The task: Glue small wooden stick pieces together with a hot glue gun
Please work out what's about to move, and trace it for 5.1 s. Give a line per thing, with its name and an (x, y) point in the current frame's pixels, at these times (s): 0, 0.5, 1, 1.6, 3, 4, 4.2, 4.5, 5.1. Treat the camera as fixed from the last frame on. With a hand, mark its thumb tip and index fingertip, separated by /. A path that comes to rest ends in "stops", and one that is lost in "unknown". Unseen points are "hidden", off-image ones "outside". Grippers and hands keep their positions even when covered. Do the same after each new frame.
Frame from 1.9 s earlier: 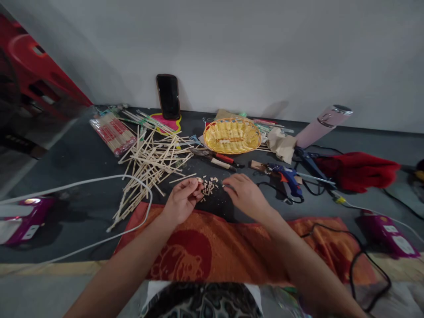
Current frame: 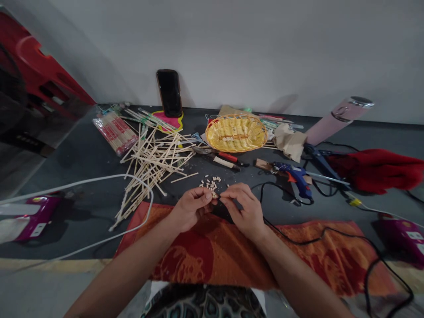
small block of glued wooden pieces: (213, 195) (215, 197) (215, 198) (217, 202) (217, 203) (217, 205) (217, 205) (217, 204) (215, 199)
left hand: (213, 195)/(214, 198) (214, 197)/(214, 201) (214, 197)/(214, 202) (217, 202)/(215, 207) (215, 199)/(217, 206) (216, 202)/(215, 206) (216, 202)/(215, 207) (216, 203)/(215, 207) (215, 198)/(217, 201)
right hand: (223, 198)/(220, 198) (224, 200)/(219, 200) (223, 201)/(219, 200) (223, 201)/(216, 200) (220, 209)/(216, 201) (220, 211)/(216, 202) (221, 211)/(216, 202) (221, 210)/(216, 202) (225, 204)/(220, 192)

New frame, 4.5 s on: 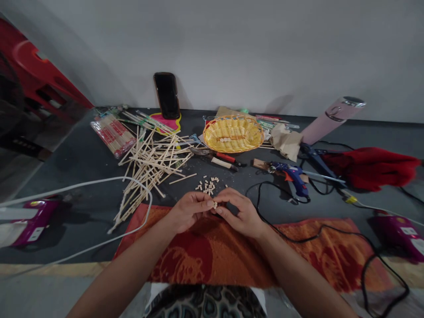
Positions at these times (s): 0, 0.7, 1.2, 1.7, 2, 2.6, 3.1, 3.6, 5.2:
blue hot glue gun: (293, 175) (293, 175) (296, 175) (311, 161) (254, 179) (247, 188) (247, 188) (247, 188) (293, 172)
small block of glued wooden pieces: (215, 204) (213, 199) (210, 193) (209, 189) (205, 187) stops
left hand: (214, 203)/(213, 207) (213, 198)/(215, 201) (207, 191)/(211, 196) (206, 190)/(208, 195) (202, 186)/(205, 190) (203, 187)/(206, 191) (203, 187)/(206, 192) (203, 188)/(206, 191) (201, 186)/(203, 187)
right hand: (219, 210)/(213, 202) (222, 204)/(217, 192) (298, 177)/(302, 177) (298, 172)/(294, 172) (253, 198)/(248, 189) (249, 200)/(242, 204) (249, 201)/(243, 206) (248, 201)/(245, 208) (292, 176)/(294, 180)

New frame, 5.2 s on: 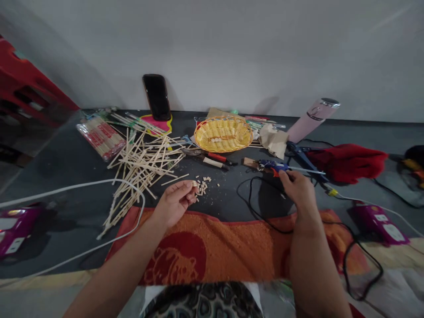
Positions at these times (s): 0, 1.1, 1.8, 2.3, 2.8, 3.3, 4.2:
small block of glued wooden pieces: (195, 184) (193, 184) (202, 192) (202, 193) (202, 195) (201, 195) (204, 204)
tiny cut wooden stick piece: hidden (205, 187) (205, 195) (205, 196) (205, 196) hidden hidden
left hand: (192, 185)/(194, 187) (190, 185)/(193, 187) (200, 192)/(203, 195) (201, 192)/(203, 197) (201, 193)/(203, 198) (199, 192)/(201, 197) (204, 200)/(206, 205)
right hand: (279, 172)/(281, 176) (209, 191)/(207, 191) (211, 197)/(206, 196) (211, 198)/(206, 197) (211, 198)/(205, 198) (212, 197)/(208, 191) (207, 207)/(202, 200)

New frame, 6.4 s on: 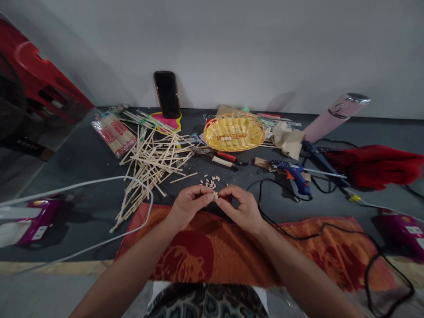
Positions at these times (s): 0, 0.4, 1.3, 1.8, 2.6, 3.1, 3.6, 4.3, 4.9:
blue hot glue gun: (295, 172) (295, 172) (295, 172) (295, 172) (295, 172) (295, 172) (295, 172) (274, 176) (243, 182)
small block of glued wooden pieces: (215, 195) (216, 195) (215, 195) (214, 195) (213, 194) (213, 194) (209, 190) (205, 188) (200, 185)
left hand: (213, 196)/(214, 194) (213, 196)/(214, 194) (214, 197)/(213, 194) (213, 195)/(213, 195) (212, 194)/(213, 198) (212, 193)/(213, 196) (206, 190)/(207, 194) (202, 188)/(204, 193) (197, 185)/(199, 189)
right hand: (218, 200)/(218, 199) (218, 199)/(218, 198) (219, 197)/(217, 198) (217, 199)/(218, 194) (221, 199)/(217, 199) (220, 199)/(216, 200) (303, 166)/(306, 167) unknown

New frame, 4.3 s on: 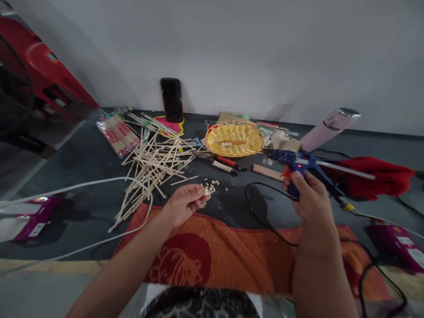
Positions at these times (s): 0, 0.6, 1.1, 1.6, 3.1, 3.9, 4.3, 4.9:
blue hot glue gun: (271, 182) (244, 186) (241, 188) (242, 188) (290, 177) stops
small block of glued wooden pieces: (206, 191) (201, 188) (203, 190) (203, 189) (200, 183) (197, 183) (202, 187) (212, 197)
tiny cut wooden stick piece: hidden hidden hidden hidden hidden hidden (209, 192) (215, 200)
left hand: (203, 191)/(205, 196) (198, 187)/(200, 191) (200, 189)/(201, 191) (200, 189)/(200, 192) (196, 185)/(198, 188) (195, 183)/(196, 186) (199, 187)/(200, 191) (212, 198)/(213, 200)

